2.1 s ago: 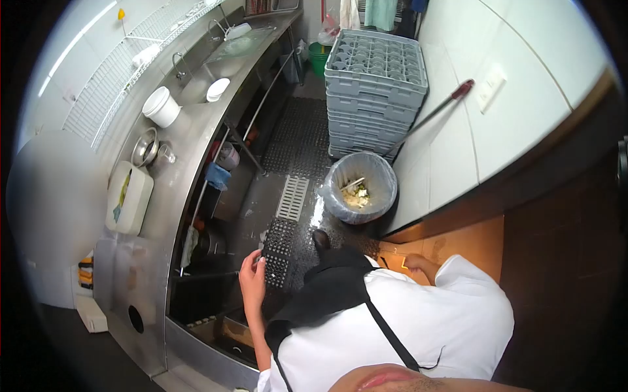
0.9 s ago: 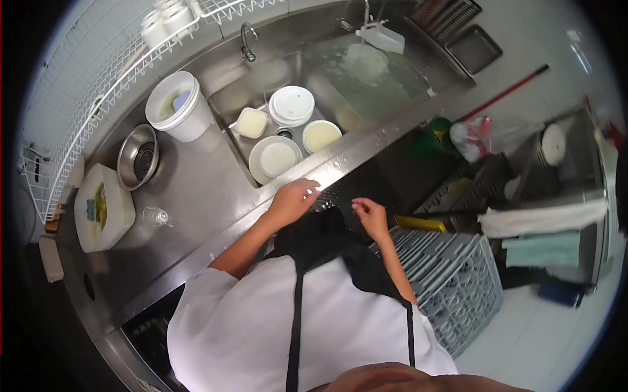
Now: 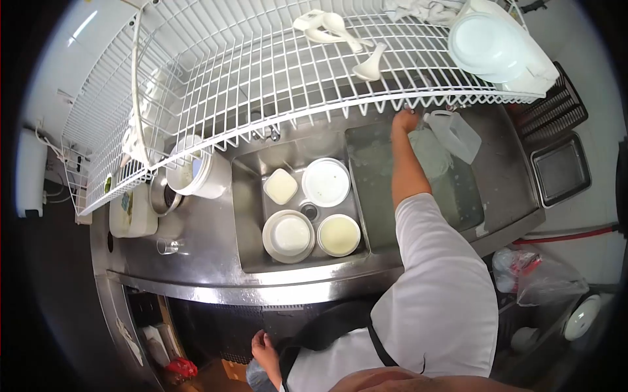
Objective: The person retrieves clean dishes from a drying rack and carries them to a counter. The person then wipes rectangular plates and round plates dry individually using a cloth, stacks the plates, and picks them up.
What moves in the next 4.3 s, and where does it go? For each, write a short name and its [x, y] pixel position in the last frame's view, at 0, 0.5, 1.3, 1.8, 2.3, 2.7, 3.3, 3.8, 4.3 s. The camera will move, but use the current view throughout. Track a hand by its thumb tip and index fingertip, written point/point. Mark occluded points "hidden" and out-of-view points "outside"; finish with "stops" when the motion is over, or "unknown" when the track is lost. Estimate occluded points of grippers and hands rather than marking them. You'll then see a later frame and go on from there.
stack of small round white plates: [485, 46] [485, 46] [520, 55] [504, 49] [447, 46] [478, 55] stops
stack of rectangular white plates: [525, 59] [525, 59] [525, 59] [519, 56] [510, 53] [502, 50] [479, 46] [470, 44] [469, 42]
left hand: [265, 336]/[262, 333] [281, 246]/[278, 238] [532, 80]/[518, 31] [495, 53]/[486, 10] [411, 27]/[404, 28] [482, 19]/[454, 6] [509, 23]/[456, 14] [495, 26]/[448, 16] [475, 22]/[441, 17]
right hand: [408, 106]/[412, 109] [354, 264]/[352, 255] [524, 191]/[523, 185] [555, 62]/[556, 59] [529, 37]/[534, 37] [529, 44]/[533, 51] [523, 44]/[512, 45] [507, 28]/[487, 34] [513, 30]/[495, 40]

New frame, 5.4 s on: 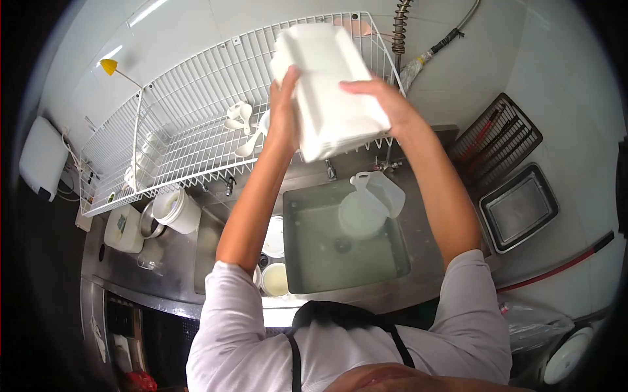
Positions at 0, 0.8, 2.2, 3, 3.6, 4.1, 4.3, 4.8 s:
stack of small round white plates: [265, 122] [265, 122] [315, 68] [121, 307] [102, 318] [106, 309] [100, 311] [98, 311]
stack of rectangular white plates: [329, 93] [197, 322] [168, 364] [137, 371] [111, 361] [96, 364] stops
right hand: [341, 84]/[331, 76] [221, 351]/[221, 302] [323, 62]/[341, 60] [117, 300]/[119, 296] [99, 314]/[101, 313] [103, 307]/[105, 304] [98, 308]/[96, 301] [98, 327]/[97, 326]

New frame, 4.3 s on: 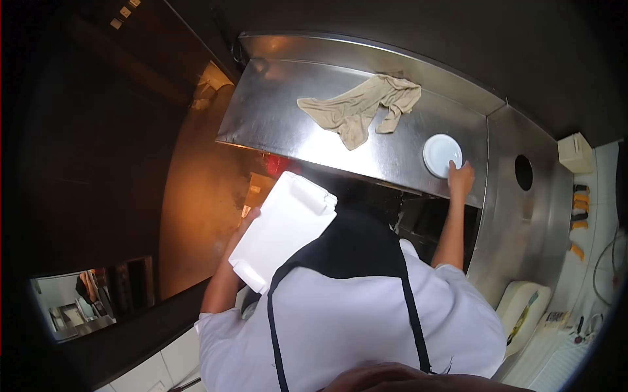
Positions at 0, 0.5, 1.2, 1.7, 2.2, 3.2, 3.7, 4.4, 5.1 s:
stack of rectangular white plates: [282, 229] [285, 167] [311, 77] [321, 79] [315, 79] [394, 59] stops
beige cloth: [360, 107] [383, 104] [415, 91] [415, 91] [415, 91] [425, 104] [383, 139] [414, 105] [395, 105]
left hand: [253, 207]/[277, 202] [257, 149]/[282, 158] [307, 80]/[320, 85] [330, 80]/[335, 86] [322, 79]/[322, 88] [411, 83]/[411, 71] [367, 152]/[361, 142] [361, 85]/[362, 91] [349, 77]/[346, 59]
right hand: [452, 163]/[466, 164] [394, 102]/[396, 99] [332, 91]/[329, 99] [339, 97]/[344, 105] [357, 98]/[362, 108] [460, 81]/[456, 76] [397, 157]/[397, 158] [476, 104]/[464, 97] [449, 79]/[446, 77]

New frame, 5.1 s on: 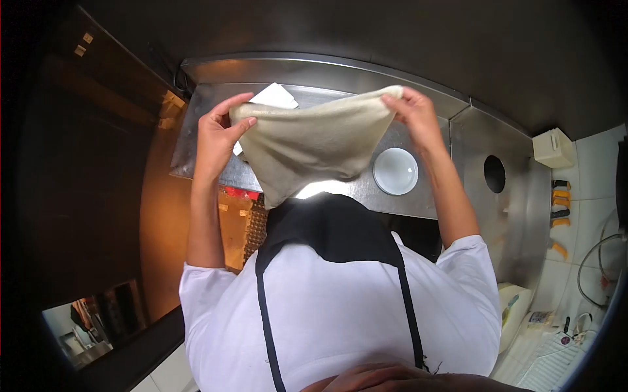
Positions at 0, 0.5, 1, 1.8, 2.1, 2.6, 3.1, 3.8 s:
beige cloth: [312, 140] [322, 102] [316, 110] [309, 121] [288, 110] [274, 161] [259, 155] [262, 107]
left hand: [256, 119]/[253, 97] [227, 85]/[222, 85] [260, 130]/[262, 100] [220, 102]/[236, 90] [192, 104]/[201, 88] [268, 130]/[289, 108] [230, 152]/[231, 141] [97, 345]/[92, 300]
right hand: [383, 97]/[380, 94] [432, 50]/[429, 51] [383, 111]/[374, 83] [384, 79]/[367, 77] [366, 74]/[341, 66] [280, 107]/[278, 92] [258, 131]/[259, 121] [254, 124]/[257, 102]

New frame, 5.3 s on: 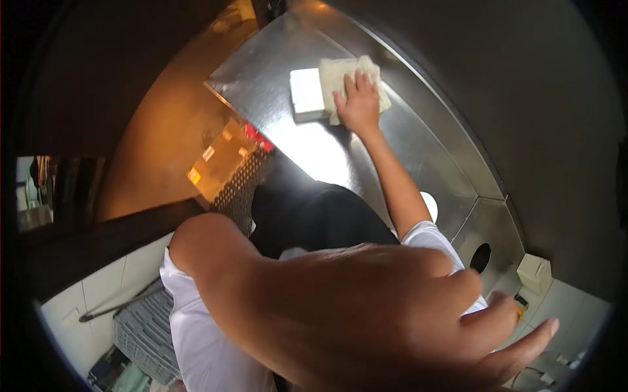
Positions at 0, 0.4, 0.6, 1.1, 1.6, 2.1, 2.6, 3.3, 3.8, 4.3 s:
single rectangular white plate: hidden hidden hidden hidden hidden hidden [347, 77] [311, 46] [290, 49] hidden
beige cloth: [351, 86] [350, 77] [351, 87] [318, 96] [343, 102] [416, 133] [382, 139] [347, 14] [347, 89] [352, 97]
left hand: [437, 331]/[503, 330] [343, 131]/[352, 79] [301, 117]/[287, 66] [305, 112]/[293, 57] [301, 112]/[305, 59] [320, 118]/[336, 66] [348, 98]/[357, 60] [309, 18]/[335, 25] [303, 60]/[301, 37] [299, 60]/[308, 40]
right hand: [335, 94]/[346, 75] [343, 91]/[347, 72] [340, 87]/[353, 66] [300, 89]/[305, 82] [316, 94]/[323, 81] [430, 126]/[435, 122] [420, 144]/[406, 123] [345, 10]/outside [331, 75]/[343, 72] outside

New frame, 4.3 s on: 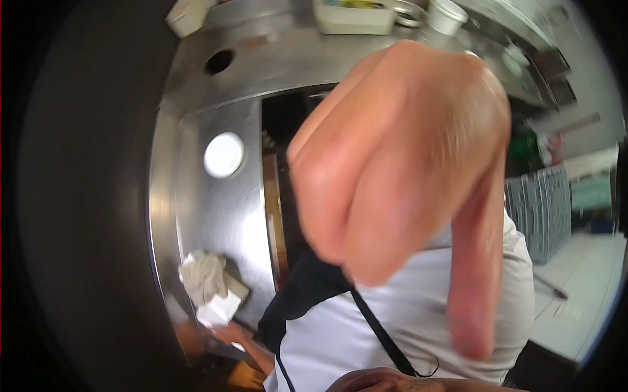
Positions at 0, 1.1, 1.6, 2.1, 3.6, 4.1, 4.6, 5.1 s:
beige cloth: [203, 276] [203, 276] [203, 276] [203, 276] [217, 286] [188, 274] [200, 265] hidden
left hand: [223, 318]/[207, 324] [265, 354]/[254, 367] [289, 344]/[276, 354] [268, 316]/[247, 337] [236, 290]/[210, 312] [240, 288]/[213, 310] [185, 288]/[164, 291] [321, 164]/[303, 151]
right hand: [446, 259]/[420, 236] [517, 234]/[509, 221] [479, 300]/[459, 308] [250, 293]/[223, 284] [227, 295]/[216, 305] [199, 285]/[188, 287] [443, 253]/[421, 226] [500, 203]/[501, 204]

